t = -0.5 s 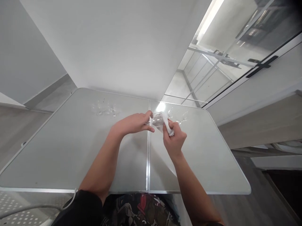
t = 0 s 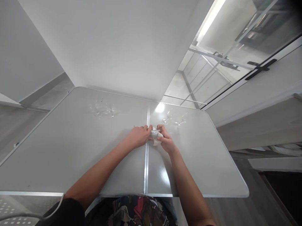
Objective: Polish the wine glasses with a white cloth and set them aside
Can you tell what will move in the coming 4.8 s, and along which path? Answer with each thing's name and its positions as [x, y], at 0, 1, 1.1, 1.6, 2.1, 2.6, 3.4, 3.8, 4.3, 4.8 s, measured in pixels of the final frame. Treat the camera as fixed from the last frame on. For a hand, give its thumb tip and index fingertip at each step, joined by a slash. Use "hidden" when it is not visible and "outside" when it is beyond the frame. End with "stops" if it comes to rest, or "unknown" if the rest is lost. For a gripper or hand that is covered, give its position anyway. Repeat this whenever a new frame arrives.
white cloth: [156, 136] [157, 135] [156, 133] [158, 132] [160, 130] [168, 128] [156, 132] [157, 134] stops
clear wine glass: [152, 133] [152, 135] [152, 133] [153, 133] [152, 131] [150, 125] [155, 137] [156, 138] stops
left hand: [153, 140]/[150, 133] [152, 136]/[150, 139] [152, 140]/[149, 132] [151, 141]/[150, 129] [147, 136]/[148, 128] [147, 131]/[142, 133] [153, 138]/[150, 144] [154, 138]/[154, 140] [154, 139]/[151, 145] [154, 138]/[150, 144]
right hand: [157, 138]/[157, 130] [159, 141]/[158, 126] [159, 139]/[159, 124] [162, 138]/[160, 124] [164, 138]/[163, 123] [170, 130]/[169, 124] [161, 140]/[155, 131] [158, 137]/[159, 129] [161, 138]/[162, 135] [158, 141]/[158, 132]

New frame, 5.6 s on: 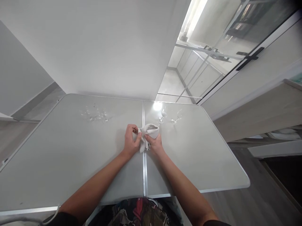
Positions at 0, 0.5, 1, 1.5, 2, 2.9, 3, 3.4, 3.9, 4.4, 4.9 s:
white cloth: [148, 135] [142, 144] [142, 143] [146, 137] [150, 133] [148, 134] [149, 133] [151, 133] [150, 133] [155, 146] [149, 149]
clear wine glass: [145, 134] [144, 134] [140, 133] [138, 131] [139, 130] [135, 128] [133, 127] [135, 127] [134, 127] [135, 128] [141, 135]
left hand: [142, 133]/[140, 132] [144, 135]/[146, 127] [138, 133]/[141, 125] [133, 128]/[133, 121] [141, 134]/[138, 125] [139, 131]/[132, 121] [139, 130]/[131, 121] [140, 131]/[133, 121] [139, 131]/[132, 121] [139, 130]/[133, 122] [147, 140]/[143, 127]
right hand: [145, 135]/[147, 132] [140, 142]/[139, 139] [145, 137]/[147, 141] [144, 141]/[141, 136] [151, 135]/[150, 132] [149, 133]/[149, 130] [150, 133]/[150, 130] [150, 133]/[151, 129] [150, 133]/[150, 129] [155, 142]/[153, 142] [143, 140]/[141, 136]

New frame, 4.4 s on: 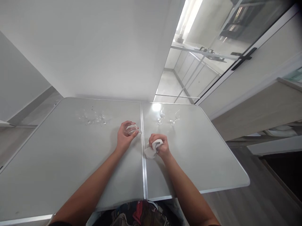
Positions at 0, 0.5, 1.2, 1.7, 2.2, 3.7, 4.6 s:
white cloth: [153, 148] [148, 151] [171, 146] [191, 140] [191, 136] hidden [142, 137]
clear wine glass: [133, 130] [140, 137] [170, 130] [191, 125] [189, 122] stops
clear wine glass: [103, 119] [103, 119] [103, 119] [103, 119] [103, 119] [100, 119] [133, 130]
left hand: [138, 132]/[131, 124] [146, 142]/[141, 129] [143, 142]/[145, 134] [143, 139]/[145, 137] [143, 138]/[145, 137] [118, 124]/[120, 124] [139, 134]/[141, 130]
right hand: [154, 143]/[151, 144] [142, 142]/[139, 138] [167, 131]/[166, 129] [189, 124]/[190, 124] [187, 122]/[188, 122] [104, 117]/[106, 118] [146, 127]/[142, 125]

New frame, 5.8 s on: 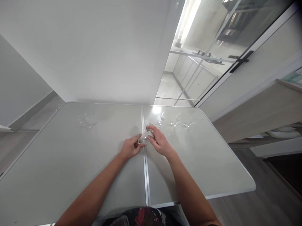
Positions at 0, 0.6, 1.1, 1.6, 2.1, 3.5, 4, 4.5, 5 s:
white cloth: hidden [148, 138] [152, 135] [150, 135] [148, 134] [149, 136] [156, 124] [146, 133] [144, 134]
clear wine glass: [144, 137] [145, 141] [149, 137] [147, 136] [145, 136] [146, 137] [147, 131] [140, 131] [145, 141]
left hand: [144, 145]/[143, 138] [141, 143]/[139, 149] [146, 144]/[146, 145] [144, 142]/[142, 136] [145, 143]/[143, 138] [145, 144]/[143, 137] [141, 137]/[144, 136] [138, 133]/[138, 141] [142, 146]/[138, 145]

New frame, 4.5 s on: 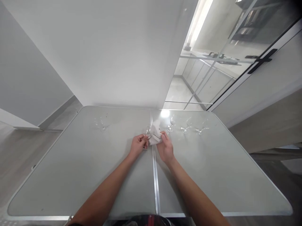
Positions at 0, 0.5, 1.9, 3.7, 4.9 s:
white cloth: [155, 136] [153, 137] [153, 132] [150, 153] [152, 135]
clear wine glass: [149, 134] [155, 144] [153, 142] [144, 136] [139, 137]
left hand: [148, 136]/[147, 144] [151, 148]/[147, 147] [151, 147]/[149, 147] [145, 140]/[144, 130] [145, 138]/[137, 131]
right hand: [162, 134]/[158, 137] [160, 133]/[155, 137] [155, 139]/[150, 135] [151, 142]/[150, 144] [152, 138]/[150, 134]

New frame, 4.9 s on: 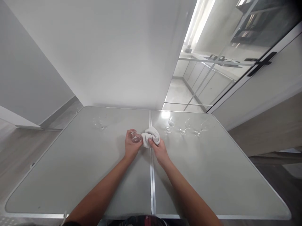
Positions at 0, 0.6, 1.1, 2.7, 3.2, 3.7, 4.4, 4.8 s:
white cloth: [151, 136] [148, 143] [151, 150] [161, 154] [140, 141] [118, 127] [153, 140] [151, 144]
clear wine glass: [137, 137] [133, 135] [144, 137] [177, 140] stops
clear wine glass: [100, 124] [100, 124] [100, 124] [100, 124] [96, 124] [113, 116] [142, 136] [134, 133]
left hand: [143, 139]/[135, 132] [140, 134]/[131, 129] [148, 142]/[145, 132] [142, 135]/[143, 140] [134, 131]/[134, 136] [131, 131]/[131, 131] [147, 141]/[145, 138] [142, 135]/[138, 133]
right hand: [150, 138]/[149, 135] [150, 143]/[152, 133] [147, 146]/[145, 144] [159, 152]/[160, 154] [95, 128]/[91, 116] [115, 117]/[117, 119] [163, 130]/[157, 125] [154, 138]/[152, 131]

